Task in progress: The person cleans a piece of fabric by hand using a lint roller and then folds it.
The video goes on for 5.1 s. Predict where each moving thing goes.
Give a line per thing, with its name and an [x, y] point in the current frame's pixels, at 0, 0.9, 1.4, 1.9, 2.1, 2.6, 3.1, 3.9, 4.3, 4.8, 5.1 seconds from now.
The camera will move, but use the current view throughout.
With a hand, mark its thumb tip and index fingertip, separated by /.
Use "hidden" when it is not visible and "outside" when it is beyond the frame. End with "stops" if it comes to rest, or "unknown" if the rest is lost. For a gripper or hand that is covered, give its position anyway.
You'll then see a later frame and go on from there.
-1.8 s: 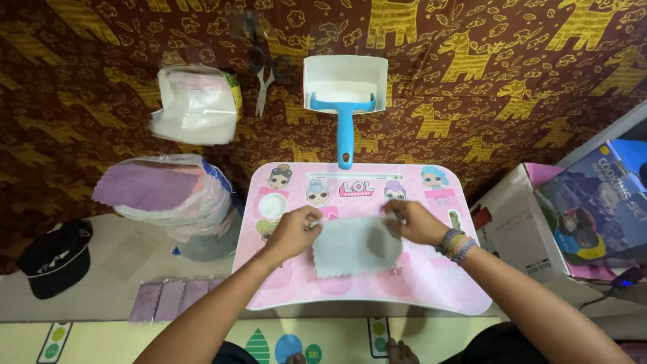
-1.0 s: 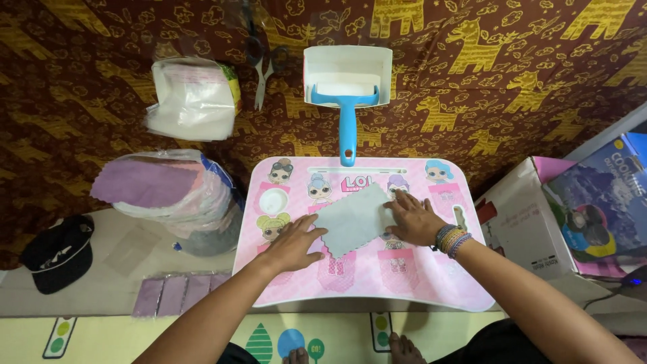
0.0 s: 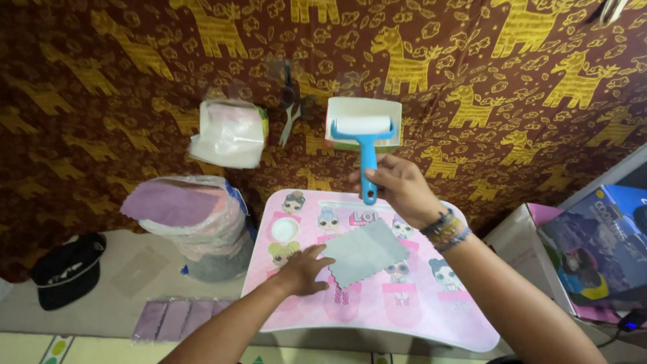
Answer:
blue-handled lint roller: [366, 141] [399, 249] [391, 235] [387, 230] [395, 261] [365, 227] [391, 259] [353, 240] [373, 274] [339, 244] [342, 248]
left hand: [327, 287]/[333, 261] [329, 289]/[334, 261] [326, 288]/[332, 263] [325, 287]/[332, 262] [325, 286]/[331, 262] [320, 283]/[325, 260] [319, 284]/[322, 259] [305, 278]/[299, 251] [299, 269]/[298, 249] stops
right hand: [368, 171]/[362, 166] [412, 269]/[408, 269] [400, 244]/[397, 249] [394, 236]/[394, 243] [407, 272]/[405, 276] [371, 235]/[371, 239] [401, 270]/[401, 275] [358, 250]/[359, 256] [380, 285]/[383, 293] [342, 253]/[342, 260] [346, 259]/[347, 267]

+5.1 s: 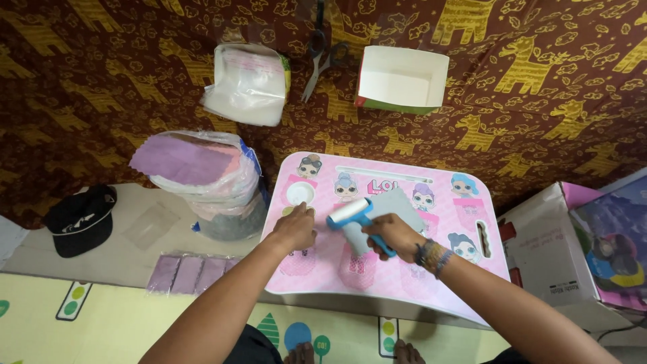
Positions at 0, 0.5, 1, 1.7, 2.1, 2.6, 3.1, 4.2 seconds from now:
grey and purple cloth with zigzag edges: [382, 214] [382, 214] [382, 214] [382, 214] [382, 214] [388, 232] [373, 255] [370, 238]
blue-handled lint roller: [357, 217] [390, 254] [465, 177] [398, 98] [390, 107] stops
left hand: [313, 235]/[310, 214] [335, 251]/[338, 223] [338, 255]/[344, 233] [337, 251]/[342, 228] [340, 250]/[344, 228] [357, 273]/[355, 258] [353, 247]/[354, 245] [347, 238]/[343, 223]
right hand: [364, 230]/[364, 238] [403, 268]/[409, 275] [463, 191]/[463, 197] [399, 132]/[393, 125] [418, 116]/[384, 133] [381, 278]/[379, 246] [384, 288]/[380, 285] [393, 244]/[389, 233]

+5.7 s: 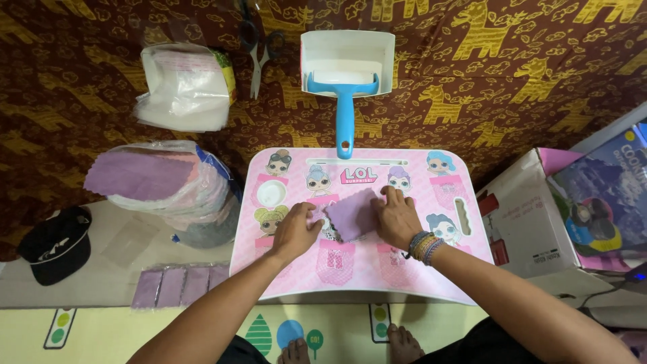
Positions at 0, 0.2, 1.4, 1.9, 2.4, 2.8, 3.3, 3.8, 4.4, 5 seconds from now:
grey and purple cloth with zigzag edges: [354, 214] [355, 215] [360, 211] [364, 211] [364, 205] [364, 205] [363, 207] [362, 212] stops
left hand: [321, 224]/[314, 210] [324, 224]/[320, 206] [339, 242]/[340, 222] [339, 251]/[343, 241] [335, 246]/[336, 239] [340, 256]/[343, 244] [339, 255]/[340, 245] [338, 256]/[342, 240] [340, 259]/[344, 241] [339, 261]/[347, 239]
right hand: [381, 220]/[378, 208] [377, 228]/[373, 211] [365, 232]/[368, 205] [381, 226]/[372, 207] [358, 228]/[359, 226] [364, 222]/[361, 217] [355, 231]/[359, 232] [375, 215]/[365, 202] [372, 202]/[369, 174] [344, 124]/[334, 125]

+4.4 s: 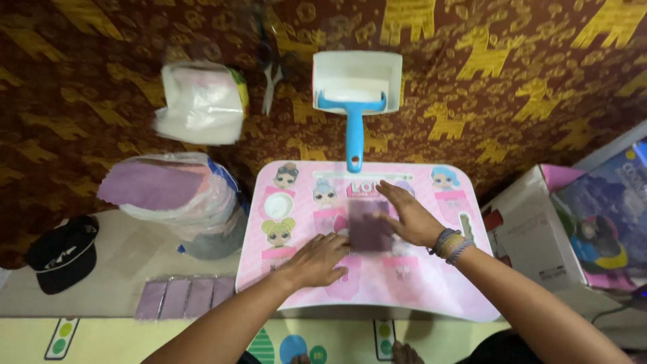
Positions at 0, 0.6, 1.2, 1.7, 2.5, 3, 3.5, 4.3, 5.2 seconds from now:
blue-handled lint roller: [354, 108] [353, 101] [406, 197] [387, 213] [397, 228] [363, 228] [395, 222] [381, 213] [381, 215]
left hand: [346, 272]/[350, 253] [345, 274]/[352, 251] [344, 274]/[349, 252] [342, 275]/[348, 253] [334, 263]/[333, 253] [329, 253]/[330, 245] [345, 274]/[353, 254] [351, 281]/[353, 260] [346, 273]/[341, 266]
right hand: [378, 215]/[375, 187] [354, 138]/[345, 140] [433, 205]/[436, 212] [409, 214]/[411, 221] [419, 230]/[419, 234] [384, 231]/[385, 236] [412, 236]/[410, 240] [384, 220]/[388, 230] [399, 216]/[402, 221]

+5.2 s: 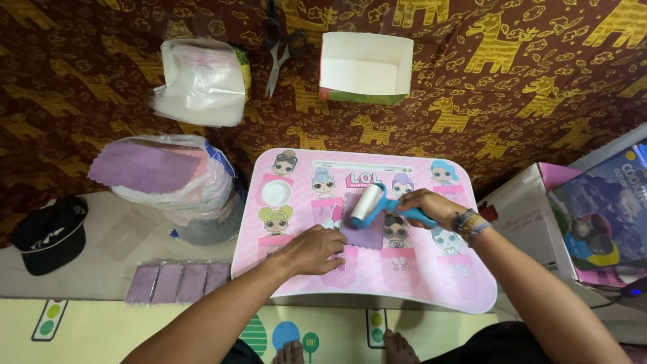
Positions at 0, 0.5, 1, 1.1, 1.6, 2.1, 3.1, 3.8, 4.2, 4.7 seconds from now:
grey and purple cloth with zigzag edges: [364, 225] [362, 226] [361, 227] [361, 227] [361, 227] [359, 226] [353, 246] stops
blue-handled lint roller: [379, 205] [357, 197] [475, 130] [470, 101] [363, 85] [362, 95] stops
left hand: [342, 262]/[338, 255] [337, 260]/[338, 249] [342, 263]/[344, 250] [341, 267]/[349, 247] [340, 268]/[345, 245] [339, 260]/[342, 240] [345, 260]/[345, 233] [338, 248]/[344, 224] stops
right hand: [398, 207]/[400, 213] [371, 207]/[372, 212] [455, 154]/[454, 159] [441, 144]/[444, 142] [352, 116]/[355, 121] [384, 144]/[377, 153] [368, 256]/[364, 252] [380, 254]/[376, 233] [376, 247]/[376, 231] [377, 247]/[375, 239]

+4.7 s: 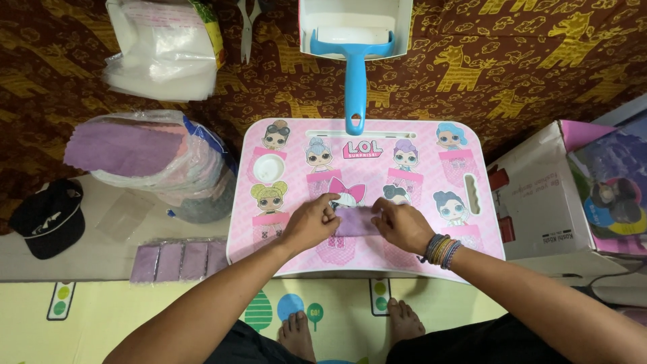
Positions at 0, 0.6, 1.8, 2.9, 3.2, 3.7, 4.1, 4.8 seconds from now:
grey and purple cloth with zigzag edges: [357, 220] [372, 201] [368, 208] [359, 204] [358, 203] [368, 202] [361, 192] [361, 190]
blue-handled lint roller: [354, 53] [354, 53] [349, 42] [374, 182] [363, 177] [376, 185] [389, 206] [385, 192]
left hand: [338, 223]/[339, 201] [344, 233]/[342, 225] [354, 277]/[362, 226] [353, 260]/[345, 237] [353, 260]/[346, 237] [368, 262]/[365, 234] [361, 266]/[366, 249] [361, 269]/[366, 234]
right hand: [377, 222]/[376, 213] [376, 211]/[375, 187] [343, 71]/[334, 84] [391, 186]/[391, 197] [375, 181]/[378, 194] [385, 197]/[381, 207] [396, 217]/[394, 232] [400, 195]/[403, 211]

